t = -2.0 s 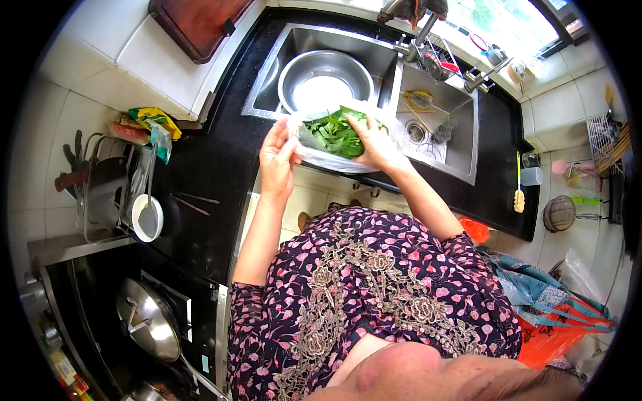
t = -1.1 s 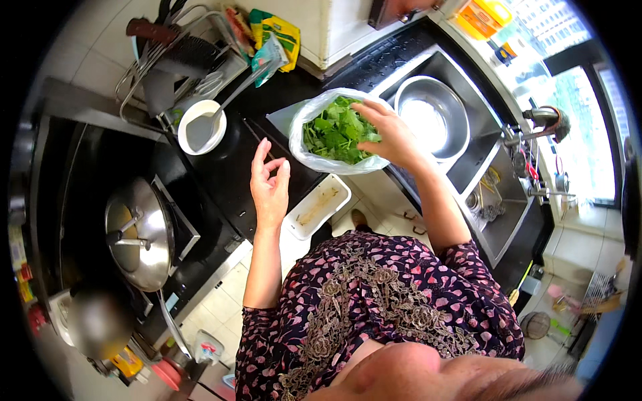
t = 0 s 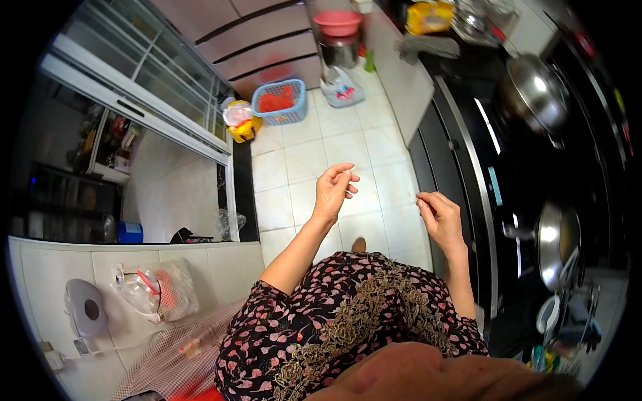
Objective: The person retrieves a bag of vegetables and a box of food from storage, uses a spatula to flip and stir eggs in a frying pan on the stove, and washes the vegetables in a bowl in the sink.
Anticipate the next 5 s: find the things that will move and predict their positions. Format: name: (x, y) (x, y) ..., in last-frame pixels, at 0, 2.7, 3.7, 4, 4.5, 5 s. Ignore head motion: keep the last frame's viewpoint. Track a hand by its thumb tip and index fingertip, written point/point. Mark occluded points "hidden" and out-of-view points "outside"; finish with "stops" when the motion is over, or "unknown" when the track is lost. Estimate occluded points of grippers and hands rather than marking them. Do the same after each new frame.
left hand: (345, 162)/(348, 156) outside outside/(222, 3) (197, 21)/(202, 21) (187, 25)/(195, 23) (165, 16)/(160, 18)
right hand: (418, 193)/(417, 187) outside (411, 21)/(407, 22) (346, 29)/(347, 33) (318, 5)/(318, 10) outside

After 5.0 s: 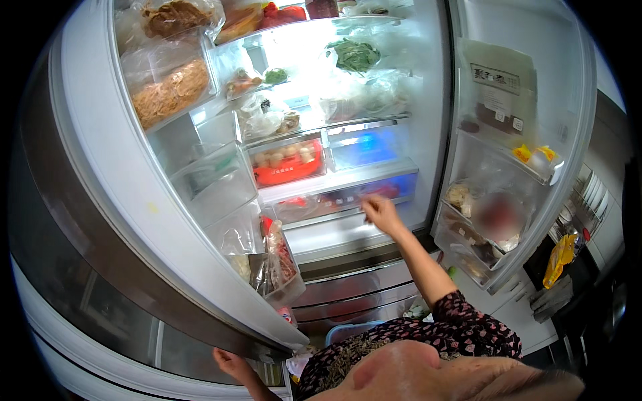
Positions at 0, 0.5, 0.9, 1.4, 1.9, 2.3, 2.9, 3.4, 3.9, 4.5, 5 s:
left refrigerator door: (140, 206) (121, 239) (101, 249) (99, 233) (104, 233) (113, 225) (112, 227) (109, 235) (110, 235) (109, 215) (110, 214)
clear bag of dark green vegetables: (354, 54) (348, 50) (343, 46) (322, 50) (331, 41) stops
white plastic bag with a food box: (339, 103) (339, 103) (339, 103) (339, 103) (334, 88) stops
translucent white bag of green vegetables: (384, 94) (384, 94) (384, 94) (384, 94) (384, 94) (384, 94) (384, 94) (384, 94) (384, 94) (384, 94) (381, 81)
left hand: (228, 345)/(216, 341) (248, 347)/(198, 348) (255, 339)/(201, 362) (264, 335)/(203, 363) (267, 330)/(208, 363) (269, 334)/(209, 361) (264, 337)/(205, 360) (256, 336)/(202, 359) stops
right hand: (362, 203)/(360, 201) (353, 59)/(359, 51) (323, 54)/(326, 48) (294, 75)/(293, 71) (295, 111)/(300, 105) (299, 118)/(305, 111) (303, 115)/(306, 108) (316, 104)/(314, 100) (326, 90)/(322, 86) (342, 91)/(339, 78) (381, 92)/(382, 79)

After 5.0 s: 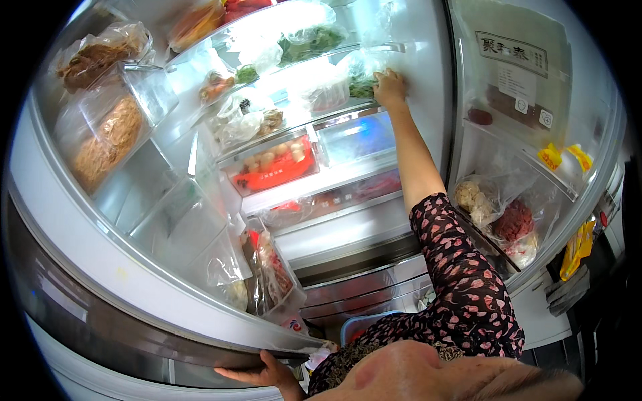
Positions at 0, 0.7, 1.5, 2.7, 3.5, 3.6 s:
left refrigerator door: (120, 256) (119, 249) (209, 144) (368, 303) stops
right refrigerator door: (537, 140) (537, 140) (537, 140) (416, 138) (449, 208) (449, 208)
left hand: (260, 348)/(215, 366) (268, 349)/(222, 363) (353, 261)/(321, 231) (353, 342)/(305, 312) (446, 321)/(447, 292) (458, 331)/(464, 302)
right hand: (375, 87)/(375, 73) (336, 109)/(334, 88) (518, 296)/(526, 277) (450, 320)/(446, 289) (470, 389)/(480, 378) (480, 397)/(490, 386)

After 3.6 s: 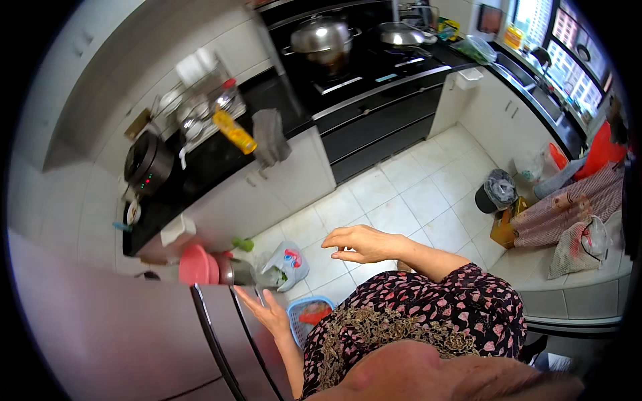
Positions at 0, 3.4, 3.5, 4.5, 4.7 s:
left hand: (266, 291)/(236, 286) (457, 57)/(451, 55) (457, 55)/(449, 50) (455, 55)/(452, 56) (454, 52)/(454, 56)
right hand: (338, 255)/(328, 244) (485, 75)/(483, 75) (486, 72)/(484, 72) (460, 66)/(457, 64) (461, 65)/(459, 64)

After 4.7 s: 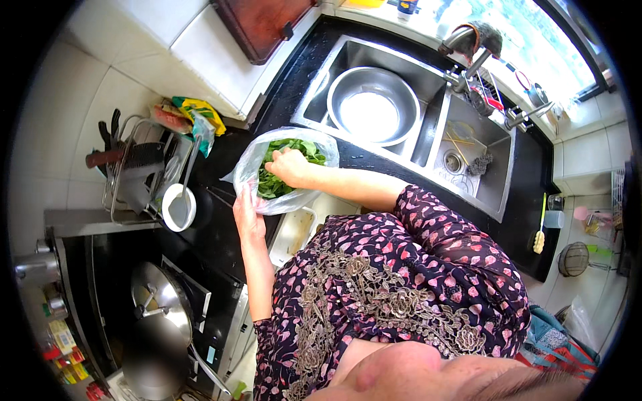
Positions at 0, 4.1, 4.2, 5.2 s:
open plastic bag of leafy greens: (286, 170) (272, 174) (275, 171) (265, 169)
left hand: (246, 185)/(252, 179) (247, 233)/(241, 222) (249, 234)/(248, 223) (255, 225)/(257, 217)
right hand: (281, 172)/(276, 169) (295, 158)/(299, 154) (303, 163)/(311, 159) (398, 181)/(398, 180)

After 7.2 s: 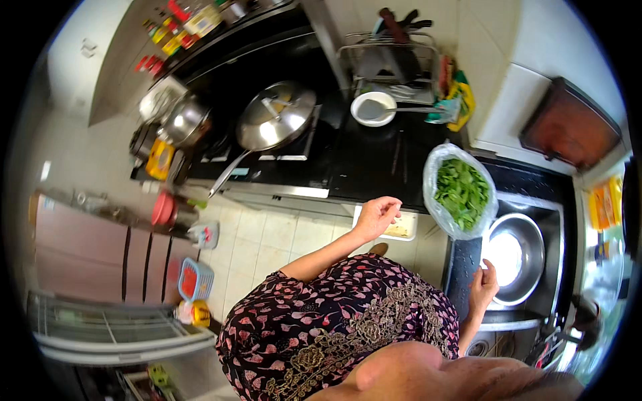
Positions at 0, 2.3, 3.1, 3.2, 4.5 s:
steel frying pan lid: (275, 116) (264, 44) (480, 220) (516, 271) (435, 284)
left hand: (398, 206)/(401, 205) (252, 162)/(259, 158) (309, 171)/(319, 172) (338, 173)/(347, 176) (319, 169)/(327, 163)
right hand: (482, 267)/(480, 266) outside (518, 315)/(542, 323) (524, 342)/(538, 348) (474, 236)/(489, 231)

